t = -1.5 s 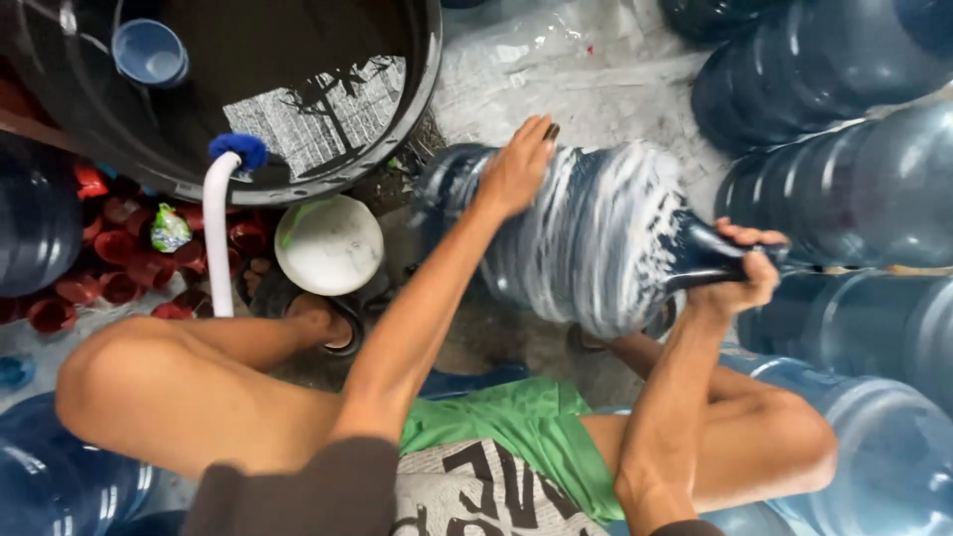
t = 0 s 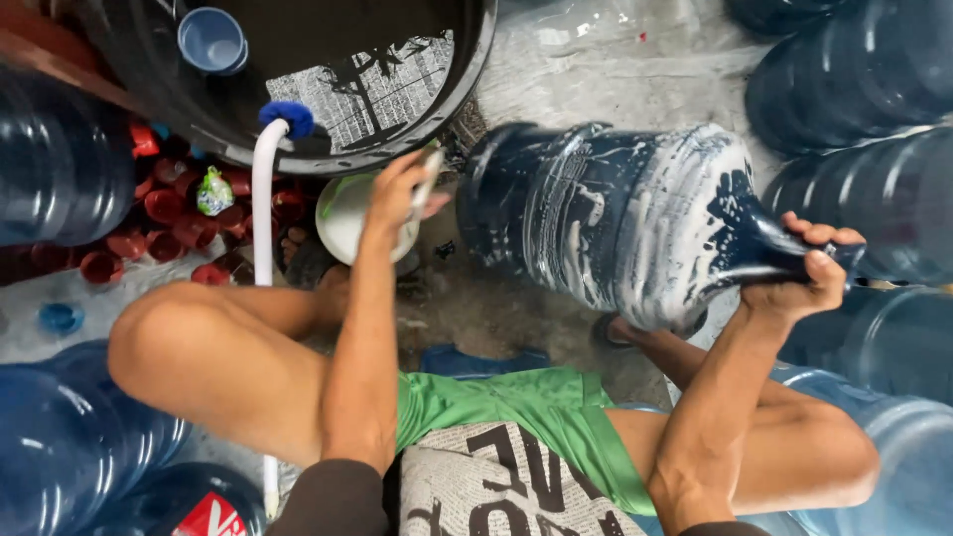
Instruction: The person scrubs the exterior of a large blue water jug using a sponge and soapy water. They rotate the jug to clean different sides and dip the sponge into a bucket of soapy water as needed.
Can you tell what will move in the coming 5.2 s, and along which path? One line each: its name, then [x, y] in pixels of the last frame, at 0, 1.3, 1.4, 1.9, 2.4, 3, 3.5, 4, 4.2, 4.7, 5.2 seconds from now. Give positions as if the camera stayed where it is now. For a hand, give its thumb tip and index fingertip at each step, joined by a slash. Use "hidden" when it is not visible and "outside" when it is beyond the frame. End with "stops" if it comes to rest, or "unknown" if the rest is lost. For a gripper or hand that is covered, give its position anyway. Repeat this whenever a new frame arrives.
large soapy blue water jug: [618, 220] [621, 225] [628, 226] [626, 231] [627, 200] [626, 207] [597, 223] [599, 232] [601, 228] [614, 223] [621, 222]
dark scrubbing sponge: [426, 177] [595, 182] [585, 171] [593, 165] [560, 216] [551, 228] [568, 219] hidden hidden hidden hidden
left hand: [426, 174]/[424, 151] [609, 198]/[599, 148] [595, 182]/[585, 143] [601, 174]/[585, 136] [571, 225]/[559, 180] [561, 237]/[552, 194] [577, 235]/[574, 186] [616, 230]/[618, 183] [620, 224]/[625, 176] [625, 229]/[634, 179] [625, 235]/[638, 180]
right hand: [814, 260]/[841, 239] [811, 269]/[819, 245] [816, 271]/[822, 249] [824, 262]/[834, 246] [817, 265]/[834, 241] [823, 229]/[836, 231] [779, 238]/[755, 245] [739, 269]/[727, 265] [723, 242]/[739, 248] [642, 209]/[648, 190] [647, 207]/[650, 190]

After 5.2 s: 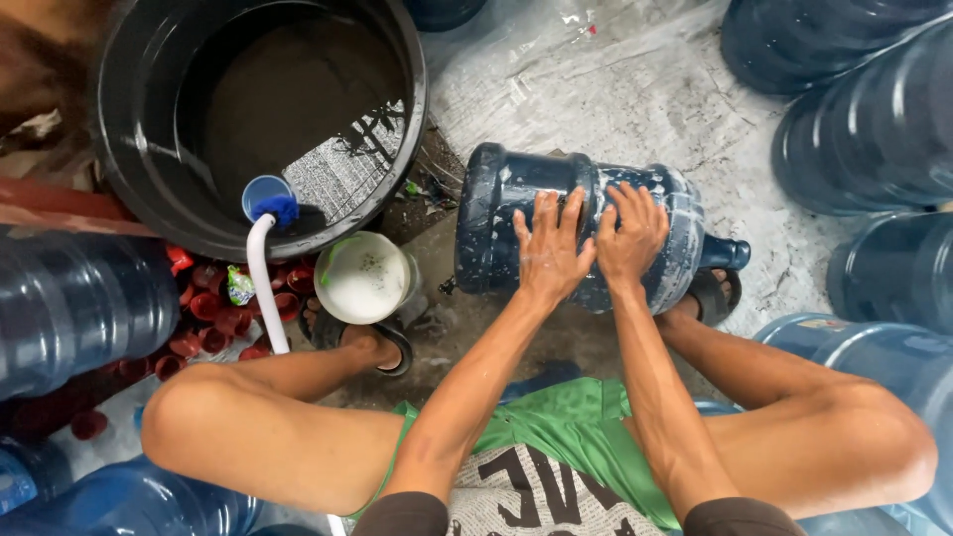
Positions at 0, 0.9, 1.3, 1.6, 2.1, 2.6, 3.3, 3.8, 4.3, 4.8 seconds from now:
large soapy blue water jug: [584, 231] [585, 233] [584, 232] [583, 231] [583, 224] [593, 213] [588, 216] [593, 201] stops
left hand: [590, 243]/[580, 190] [571, 261]/[581, 216] [570, 261]/[582, 217] [571, 261]/[581, 219] [572, 255]/[581, 214] [609, 208]/[619, 158] [605, 198]/[613, 147] [599, 258]/[622, 214] [593, 261]/[609, 228] [585, 263]/[603, 229]
right hand: [609, 209]/[608, 192] [609, 211]/[609, 193] [609, 212]/[609, 193] [609, 211]/[609, 193] [664, 220]/[706, 199] [665, 203]/[714, 188] [661, 202]/[707, 188] [668, 172]/[707, 167] [666, 152]/[705, 151] [671, 146]/[704, 147]

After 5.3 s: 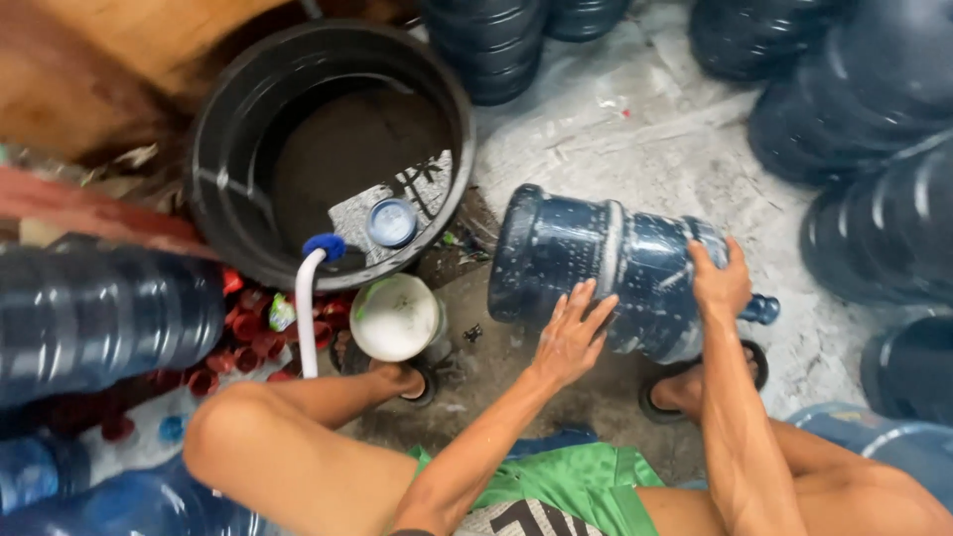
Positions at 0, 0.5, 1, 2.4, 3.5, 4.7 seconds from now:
large soapy blue water jug: [614, 275] [581, 280] [580, 302] [571, 297] stops
left hand: [604, 334]/[615, 299] [550, 303]/[550, 269] [588, 321]/[593, 280] [570, 343]/[582, 315] [570, 351]/[582, 318] [571, 353]/[582, 316]
right hand: [694, 242]/[729, 240] [657, 261]/[693, 244] [653, 285]/[697, 280] [712, 311]/[709, 309] [644, 274]/[674, 260] [645, 275]/[671, 261]

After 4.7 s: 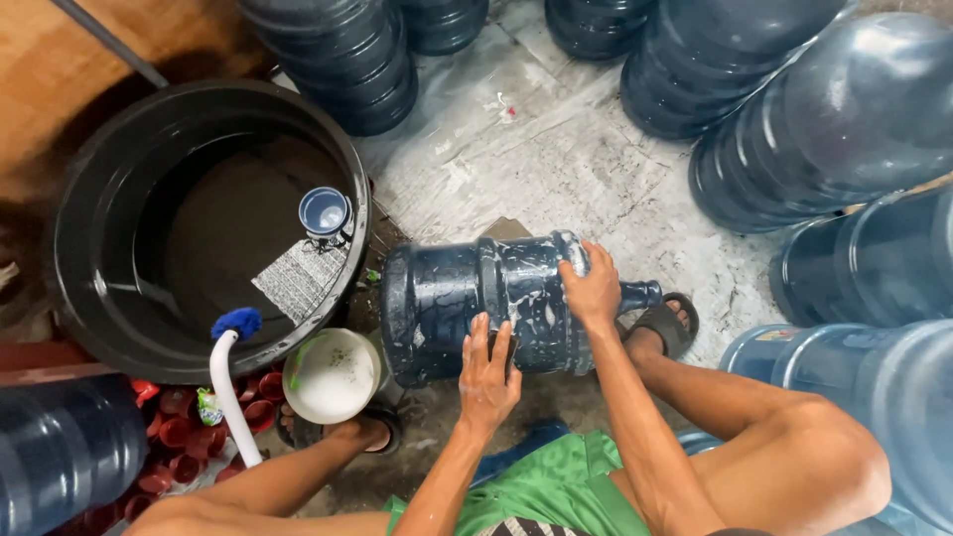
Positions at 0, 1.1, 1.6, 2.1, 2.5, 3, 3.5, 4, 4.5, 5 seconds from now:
large soapy blue water jug: [496, 310] [500, 302] [496, 308] [495, 310] [495, 306] [493, 310] [492, 304] [493, 293] stops
dark scrubbing sponge: [502, 345] [500, 305] [488, 236] [497, 232] [502, 239] [496, 258] [490, 281] [483, 306] [484, 336] [482, 316]
left hand: [510, 361]/[508, 324] [511, 327]/[490, 283] [498, 246]/[486, 224] [508, 243]/[497, 224] [514, 253]/[500, 229] [523, 249]/[496, 229] [494, 300]/[483, 262] [497, 322]/[477, 286] [501, 353]/[485, 326] [495, 332]/[482, 303]
right hand: [561, 266]/[582, 245] [562, 264]/[589, 244] [561, 278]/[586, 255] [561, 275]/[586, 254] [560, 278]/[585, 257] [561, 280]/[585, 260] [559, 279]/[585, 257] [555, 258]/[582, 239] [554, 233]/[575, 223] [554, 224]/[576, 217]

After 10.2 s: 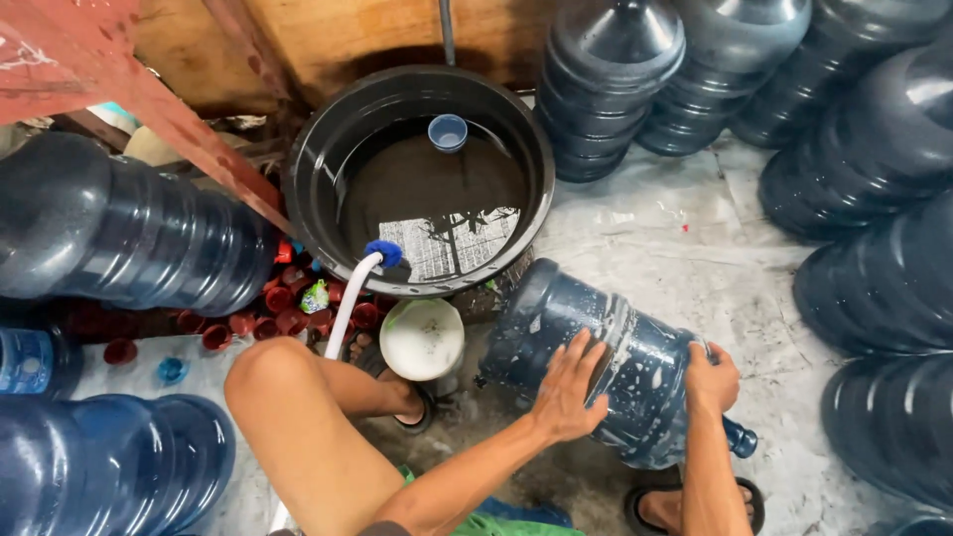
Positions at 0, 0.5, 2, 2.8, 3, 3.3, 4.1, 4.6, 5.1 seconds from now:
large soapy blue water jug: [603, 362] [601, 360] [616, 337] [605, 358] [608, 352] [612, 352] [580, 384] [611, 354] [594, 367]
dark scrubbing sponge: [593, 369] [600, 336] hidden hidden hidden hidden [584, 346] [589, 358] [617, 296]
left hand: [607, 397]/[602, 343] [608, 358]/[614, 318] [634, 346]/[657, 325] [647, 328]/[641, 291] [642, 351]/[646, 308] [630, 399]/[638, 361] [585, 362]/[581, 321] [591, 370]/[607, 336] [622, 313]/[626, 290]
right hand: [696, 345]/[707, 347] [685, 354]/[719, 363] [682, 331]/[721, 345] [675, 375]/[721, 382] [678, 367]/[722, 374] [677, 366]/[721, 375] [719, 421]/[715, 428] [707, 371]/[766, 389] [665, 384]/[703, 378]

